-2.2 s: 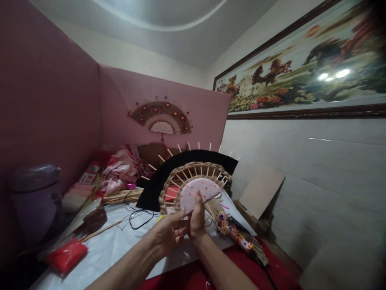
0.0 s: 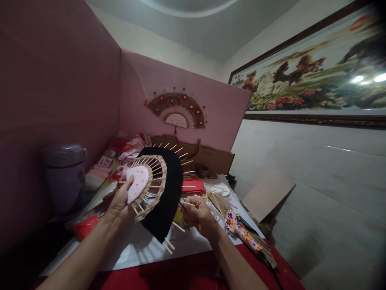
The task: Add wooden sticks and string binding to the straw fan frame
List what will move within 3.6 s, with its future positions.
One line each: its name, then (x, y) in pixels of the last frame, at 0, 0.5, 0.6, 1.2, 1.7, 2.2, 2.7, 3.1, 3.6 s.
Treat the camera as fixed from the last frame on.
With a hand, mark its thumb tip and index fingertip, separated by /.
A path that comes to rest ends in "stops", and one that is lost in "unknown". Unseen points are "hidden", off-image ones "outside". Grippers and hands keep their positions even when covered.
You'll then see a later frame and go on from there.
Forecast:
woven straw fan with black band: (156, 184) (156, 185) (157, 185) (152, 178) (148, 171) (148, 172) stops
black string: (183, 201) (182, 205) (182, 205) (181, 204) (183, 202) (184, 210) (184, 213) (184, 213) (183, 217)
left hand: (137, 178)/(147, 176) (138, 179)/(147, 176) (139, 178)/(148, 176) (134, 177)/(137, 171) (131, 175)/(130, 170) (130, 174)/(132, 170) (130, 174)/(131, 169) (132, 175)/(132, 170) (133, 176)/(135, 172)
right hand: (187, 205)/(186, 211) (179, 208)/(183, 214) (178, 207)/(181, 214) (182, 212)/(180, 221) (187, 216)/(185, 222) (192, 229)/(185, 223) (192, 235)/(184, 229) (192, 235)/(184, 229) (188, 235)/(181, 234)

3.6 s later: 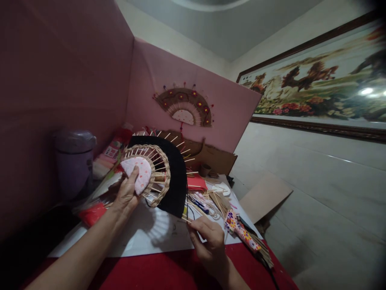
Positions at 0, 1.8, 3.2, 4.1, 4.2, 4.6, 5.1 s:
woven straw fan with black band: (156, 168) (163, 166) (168, 173) (171, 183) (171, 183) (173, 186) (174, 190)
black string: (188, 212) (202, 203) (199, 211) (202, 208) (202, 208) (203, 205) (203, 202)
left hand: (139, 168)/(141, 164) (155, 176)/(153, 169) (158, 180)/(159, 174) (159, 184)/(161, 178) (159, 183)/(161, 178) (161, 187)/(163, 181) (160, 187)/(163, 182)
right hand: (193, 230)/(186, 228) (205, 210)/(203, 212) (200, 211)/(199, 215) (212, 203)/(208, 202) (212, 203)/(208, 202) (212, 200)/(208, 201) (207, 197)/(205, 201)

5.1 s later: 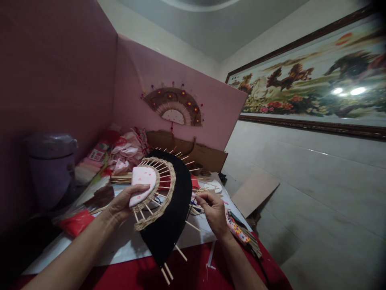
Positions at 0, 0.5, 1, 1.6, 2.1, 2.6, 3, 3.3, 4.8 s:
woven straw fan with black band: (165, 191) (167, 198) (167, 202) (168, 207) (167, 209) (168, 214) (168, 216) (169, 217) (173, 224)
black string: (194, 201) (199, 201) (198, 198) (202, 196) (205, 194) (208, 191) (209, 190) (211, 188) (211, 180)
right hand: (198, 196)/(196, 200) (204, 192)/(204, 195) (203, 195)/(203, 198) (209, 185)/(209, 188) (207, 188)/(206, 190) (214, 178)/(213, 181) (210, 180)/(210, 182) (210, 179)/(209, 181) (209, 172)/(209, 174)

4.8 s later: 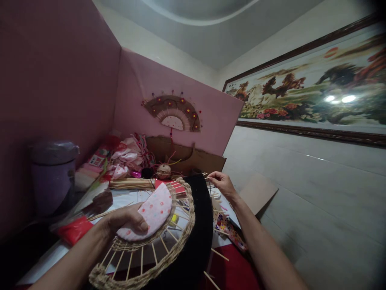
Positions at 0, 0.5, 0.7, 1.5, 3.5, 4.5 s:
black string: (210, 185) (209, 184) (208, 183) (210, 179) (212, 174) (212, 176)

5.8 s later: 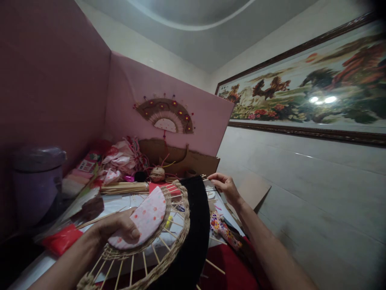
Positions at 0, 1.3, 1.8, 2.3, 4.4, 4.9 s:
woven straw fan with black band: (166, 236) (166, 236) (165, 234) (163, 230) (159, 223) (158, 222)
black string: (205, 179) (204, 183) (206, 184) hidden (203, 194) (209, 194)
left hand: (135, 237)/(153, 224) (134, 238)/(154, 223) (134, 237)/(152, 222) (132, 234)/(154, 218) (130, 226)/(150, 210) (132, 224)/(147, 211)

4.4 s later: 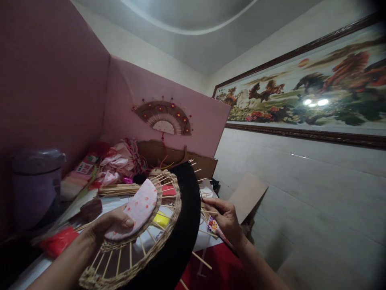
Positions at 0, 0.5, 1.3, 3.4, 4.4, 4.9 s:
woven straw fan with black band: (158, 224) (157, 223) (155, 219) (150, 209) (152, 209) (153, 207)
black string: (201, 195) (206, 194) (205, 200) (194, 226) (191, 232) (182, 236)
left hand: (129, 227)/(148, 211) (131, 225)/(145, 212) (131, 221)/(148, 209) (130, 209)/(132, 209) (135, 209)/(139, 206) (135, 208)/(139, 206)
right hand: (205, 206)/(201, 200) (218, 208)/(213, 209) (218, 220)/(211, 217) (208, 263)/(200, 265) (205, 269)/(195, 269) (189, 271)/(181, 268)

